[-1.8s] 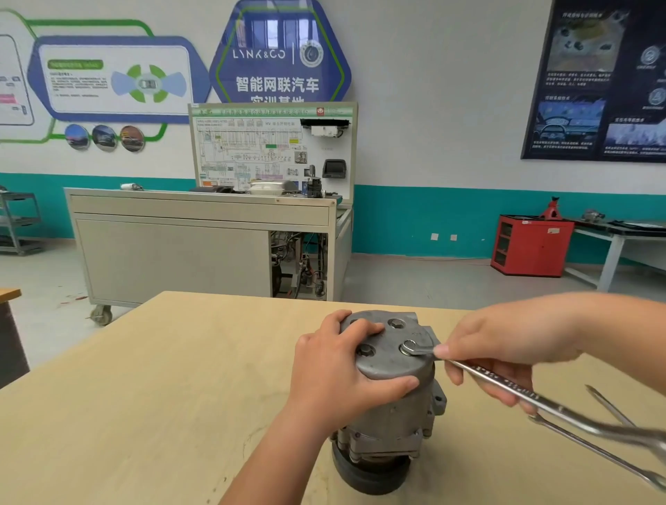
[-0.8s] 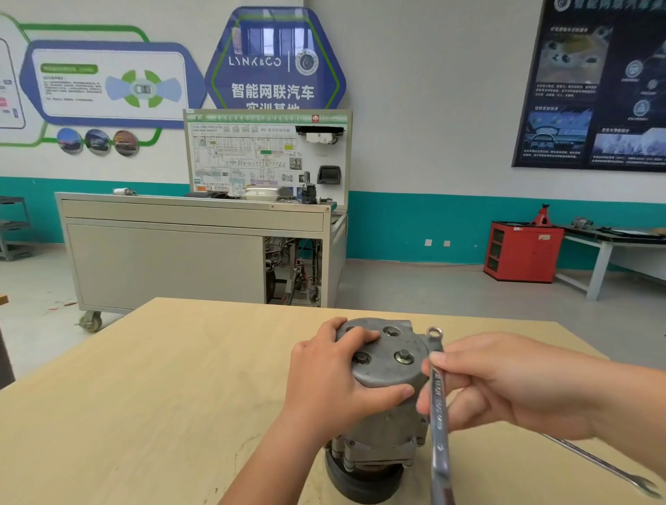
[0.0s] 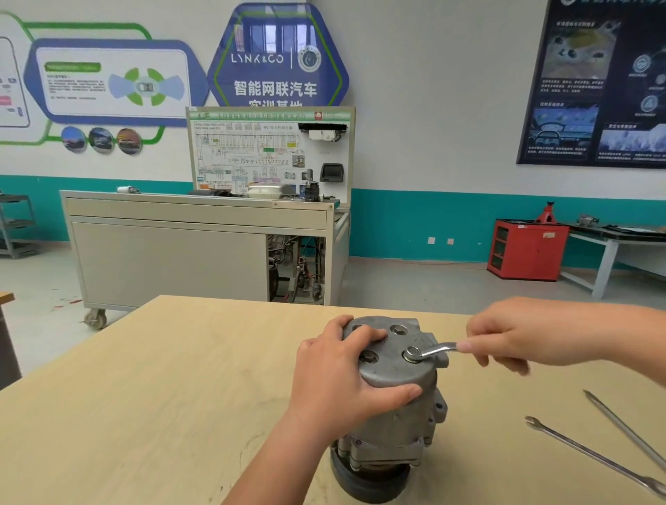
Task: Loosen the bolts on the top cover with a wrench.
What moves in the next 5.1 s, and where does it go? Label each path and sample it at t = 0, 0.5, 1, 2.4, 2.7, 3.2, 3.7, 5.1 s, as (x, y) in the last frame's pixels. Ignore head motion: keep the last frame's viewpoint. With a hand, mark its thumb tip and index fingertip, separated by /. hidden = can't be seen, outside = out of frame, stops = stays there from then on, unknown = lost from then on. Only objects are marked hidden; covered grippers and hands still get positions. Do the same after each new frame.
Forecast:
silver offset ring wrench: (473, 348) (494, 321) (449, 411) (468, 409) (459, 418) (536, 394) (491, 346) (486, 401)
right hand: (449, 344)/(480, 369) (464, 283)/(454, 298) (415, 359)/(405, 382) (424, 359)/(423, 376) (409, 361)/(404, 381) (441, 362)/(463, 391) (458, 304)/(461, 320) (439, 366)/(444, 381)

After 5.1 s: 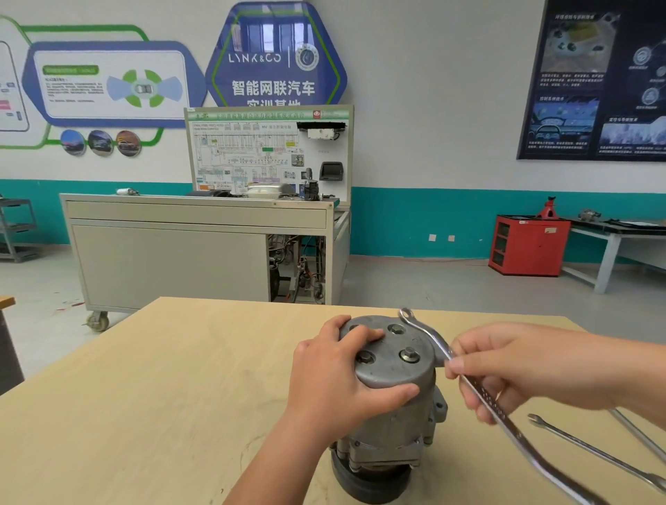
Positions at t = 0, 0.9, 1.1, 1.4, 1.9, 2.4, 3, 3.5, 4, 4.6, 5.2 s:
silver offset ring wrench: (487, 400) (493, 419) (530, 371) (491, 327) (448, 413) (483, 418) (489, 364) (457, 419) (504, 413) (465, 297) (426, 444)
left hand: (418, 393)/(389, 330) (419, 393)/(389, 330) (417, 393)/(388, 330) (418, 391)/(389, 330) (416, 391)/(386, 329) (415, 393)/(388, 331) (415, 393)/(388, 328) (417, 394)/(388, 329) (414, 394)/(389, 329) (415, 396)/(390, 330) (419, 366)/(388, 340)
right hand: (439, 365)/(444, 381) (418, 358)/(424, 389) (439, 349)/(453, 377) (447, 324)/(458, 348) (415, 354)/(413, 382) (414, 352)/(424, 386) (451, 303)/(452, 324) (410, 353)/(415, 383) (417, 350)/(422, 384) (445, 301)/(441, 312) (417, 389)/(407, 414)

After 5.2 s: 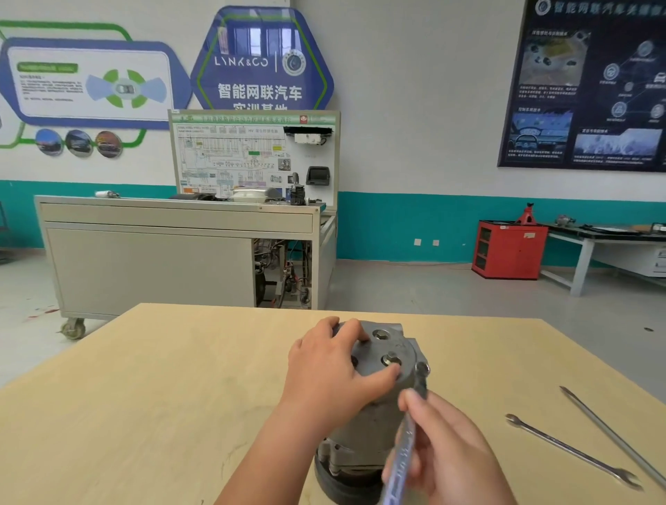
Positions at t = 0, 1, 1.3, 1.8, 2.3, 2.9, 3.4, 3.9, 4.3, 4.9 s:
silver offset ring wrench: (404, 448) (401, 415) (420, 420) (427, 413) (500, 399) (405, 310) (279, 309) (470, 398) (382, 308) (453, 409)
left hand: (398, 370)/(369, 346) (399, 381)/(401, 340) (400, 381)/(404, 331) (401, 381)/(402, 343) (388, 370)/(375, 315) (389, 374)/(376, 322) (390, 387)/(384, 349) (395, 404)/(377, 326) (391, 401)/(374, 323) (391, 402)/(376, 329)
right hand: (395, 393)/(385, 419) (388, 355)/(377, 382) (397, 364)/(392, 393) (410, 359)/(386, 385) (496, 341)/(452, 385) (396, 284)/(403, 299) (277, 310)/(272, 302) (471, 369)/(487, 423) (366, 283)/(376, 295) (402, 358)/(406, 402)

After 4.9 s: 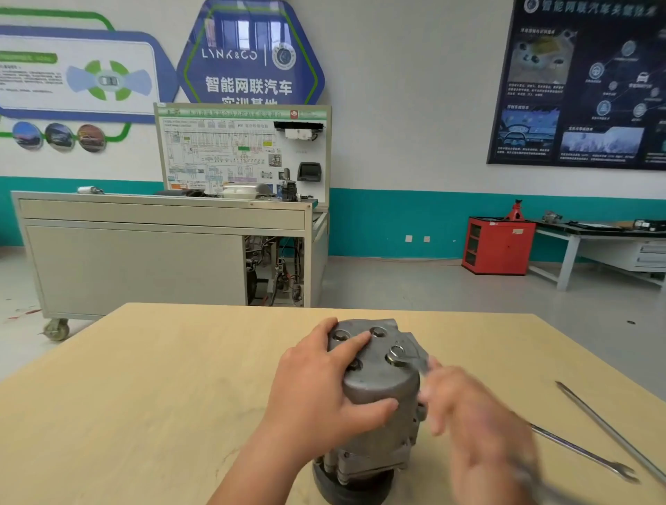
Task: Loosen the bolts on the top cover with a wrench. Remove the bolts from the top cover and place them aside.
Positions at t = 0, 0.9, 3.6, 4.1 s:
silver offset ring wrench: (463, 411) (432, 463) (520, 470) hidden
dark hex bolt: (395, 355) hidden (398, 354) (308, 330)
left hand: (395, 404)/(376, 327) (392, 401)/(367, 340) (392, 326)/(410, 309) (308, 339)/(309, 326)
right hand: (405, 358)/(411, 404) (361, 399)/(356, 430) (403, 342)/(392, 328) (297, 340)/(298, 329)

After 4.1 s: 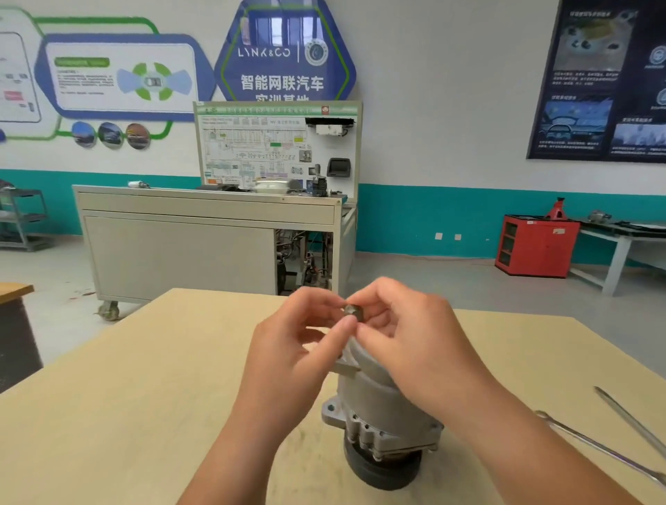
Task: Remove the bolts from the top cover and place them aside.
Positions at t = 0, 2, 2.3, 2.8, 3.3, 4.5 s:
silver offset ring wrench: hidden hidden (549, 396) (522, 402) (542, 393) (515, 343)
dark hex bolt: (353, 312) (193, 395) stops
dark hex bolt: hidden hidden hidden (422, 340) (423, 343) (407, 356)

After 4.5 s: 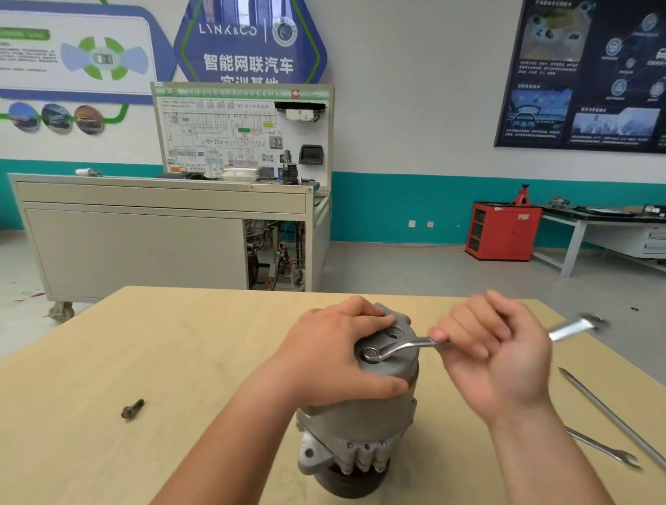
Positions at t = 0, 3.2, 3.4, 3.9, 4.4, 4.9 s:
silver offset ring wrench: (484, 336) (496, 368) (405, 301) (402, 299) (399, 296) (344, 462)
grey metal compressor: (359, 406) (371, 400) (368, 398) stops
dark hex bolt: (370, 355) (379, 353) (382, 351) stops
left hand: (409, 383)/(403, 314) (393, 380)/(332, 295) (389, 376)/(327, 293) unknown
right hand: (485, 292)/(502, 333) (517, 318)/(508, 364) (411, 263)/(410, 282) unknown

